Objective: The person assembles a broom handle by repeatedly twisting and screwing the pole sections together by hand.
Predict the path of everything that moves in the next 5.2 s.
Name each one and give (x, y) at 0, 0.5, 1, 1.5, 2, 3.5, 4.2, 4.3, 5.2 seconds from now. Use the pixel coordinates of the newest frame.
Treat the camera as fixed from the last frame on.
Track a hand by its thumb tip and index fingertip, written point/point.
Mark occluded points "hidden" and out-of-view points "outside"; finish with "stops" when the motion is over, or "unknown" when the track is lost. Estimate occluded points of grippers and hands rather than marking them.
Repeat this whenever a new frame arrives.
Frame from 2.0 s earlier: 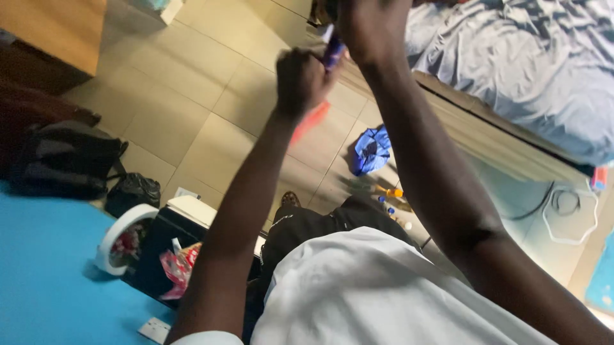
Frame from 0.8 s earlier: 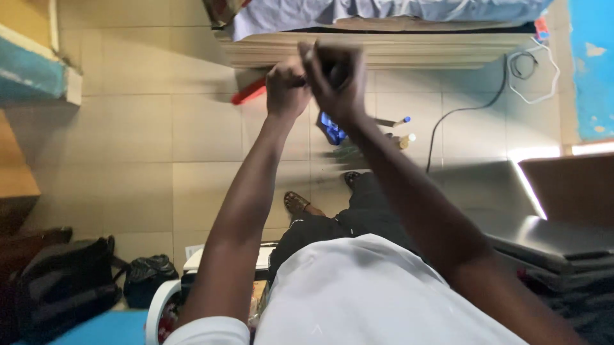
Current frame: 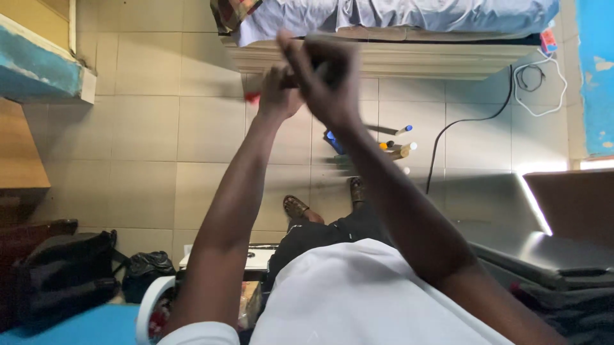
broom with purple handle and red head: (288, 84) (314, 100) (247, 106) (305, 110) (242, 124) (219, 141) (193, 190) (201, 192) (220, 225)
left hand: (315, 82)/(306, 78) (322, 93)/(315, 93) (268, 109)/(264, 100) (312, 79)/(301, 95) (257, 115)/(249, 114) (235, 127)/(227, 135) (218, 177)/(211, 176) (226, 177)/(220, 179) (234, 204)/(232, 209)
right hand: (287, 49)/(295, 73) (290, 12)/(317, 55) (259, 106)/(284, 114) (268, 1)/outside (249, 121)/(271, 130) (176, 120)/(187, 113) (218, 205)/(226, 200) (223, 205)/(232, 199) (247, 236)/(256, 229)

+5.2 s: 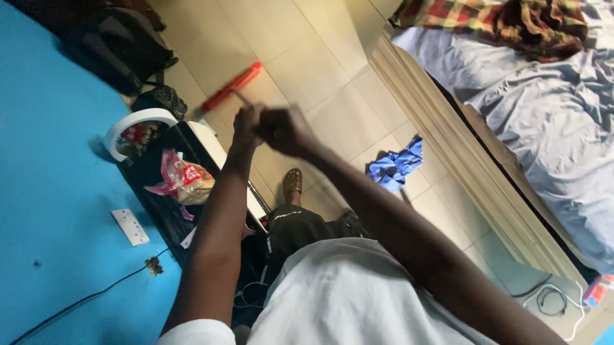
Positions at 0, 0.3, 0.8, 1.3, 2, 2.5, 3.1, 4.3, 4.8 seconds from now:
broom with purple handle and red head: (249, 104) (293, 116) (347, 96) (308, 114) (394, 91) (419, 104) (427, 97) (435, 126) (428, 104)
left hand: (271, 111)/(265, 112) (310, 113)/(307, 107) (347, 88)/(339, 96) (325, 117)/(320, 114) (399, 86)/(387, 80) (426, 113)/(422, 103) (432, 108)/(426, 97) (432, 120)/(414, 117) (421, 100)/(420, 90)
right hand: (260, 123)/(269, 126) (306, 89)/(319, 106) (376, 27)/(387, 57) (329, 126)/(343, 141) (446, 58)/(440, 66) (467, 71)/(471, 84) (471, 87)/(477, 101) (492, 83)/(497, 88) (479, 59)/(463, 80)

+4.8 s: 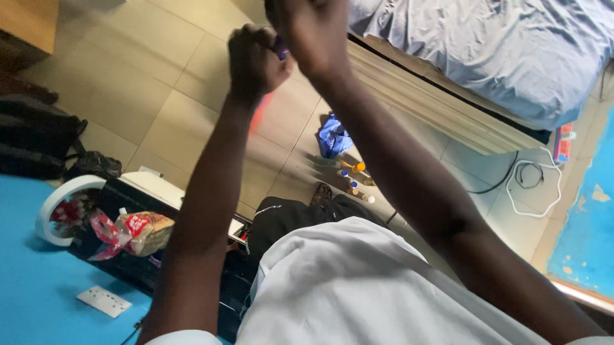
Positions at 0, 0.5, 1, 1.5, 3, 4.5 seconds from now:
broom with purple handle and red head: (279, 52) (259, 75) (202, 76) (198, 110) (192, 93) outside
left hand: (283, 51)/(273, 42) (278, 85)/(271, 71) (227, 73)/(213, 67) (226, 100)/(218, 103) (211, 92)/(205, 99) outside
right hand: outside/(281, 12) (241, 23)/(261, 41) (179, 34)/(203, 58) (170, 81)/(203, 95) (125, 28)/(154, 43) outside

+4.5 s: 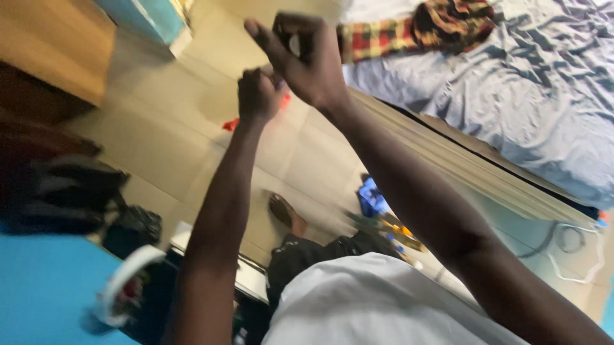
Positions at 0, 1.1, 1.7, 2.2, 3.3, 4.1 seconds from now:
broom with purple handle and red head: (274, 84) outside outside outside outside outside
left hand: (287, 79)/(278, 83) outside outside outside outside outside
right hand: (256, 29)/(290, 58) outside outside outside outside outside

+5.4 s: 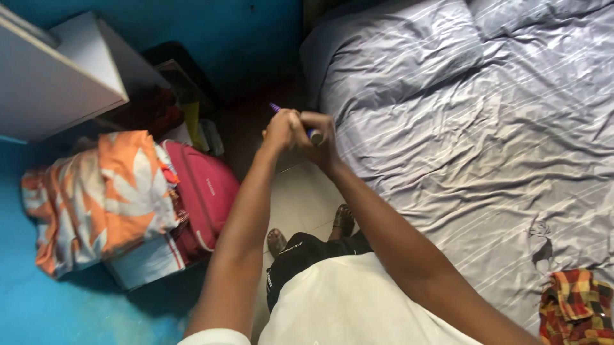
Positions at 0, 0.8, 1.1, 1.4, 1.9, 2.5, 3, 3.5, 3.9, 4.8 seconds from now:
broom with purple handle and red head: (282, 114) (318, 97) (305, 111) (330, 119) (325, 109) (335, 115) (285, 113) (286, 130) (277, 129) (269, 146)
left hand: (299, 120)/(295, 115) (336, 94)/(322, 92) (318, 131)/(322, 123) (344, 118)/(336, 117) (339, 108)/(331, 107) (341, 119)/(331, 117) (300, 103)/(295, 108) (294, 118)/(287, 123) (296, 120)/(280, 122) (290, 131)/(278, 143)
right hand: (292, 112)/(297, 126) (329, 64)/(340, 89) (321, 120)/(327, 135) (335, 78)/(343, 115) (338, 78)/(345, 92) (335, 55)/(348, 93) (293, 94)/(304, 109) (269, 92)/(291, 119) (259, 85)/(279, 109) (237, 88)/(261, 118)

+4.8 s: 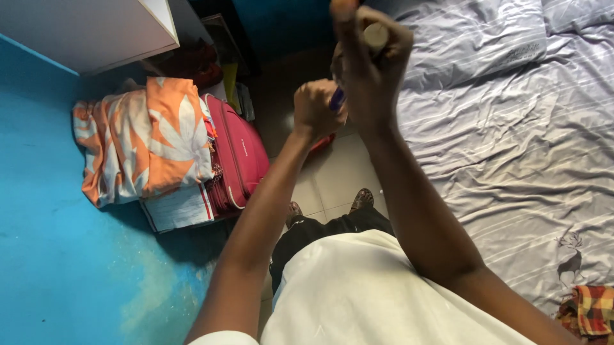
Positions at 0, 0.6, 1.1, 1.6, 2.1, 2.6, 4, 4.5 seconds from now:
broom with purple handle and red head: (335, 102) (312, 107) (361, 102) (348, 89) (431, 93) (365, 92) (403, 107) (344, 90)
left hand: (348, 95)/(333, 106) (325, 107)/(320, 112) (363, 101)/(352, 113) (357, 104)/(355, 102) (426, 99)/(418, 93) (371, 112)/(370, 103) (399, 111)/(389, 111) (352, 78)/(350, 82)
right hand: (344, 18)/(350, 61) (302, 91)/(317, 112) (384, 17)/(386, 67) (364, 99)/(369, 117) (495, 0)/(479, 53) (379, 111)/(388, 121) (433, 28)/(435, 68) (361, 64)/(373, 80)

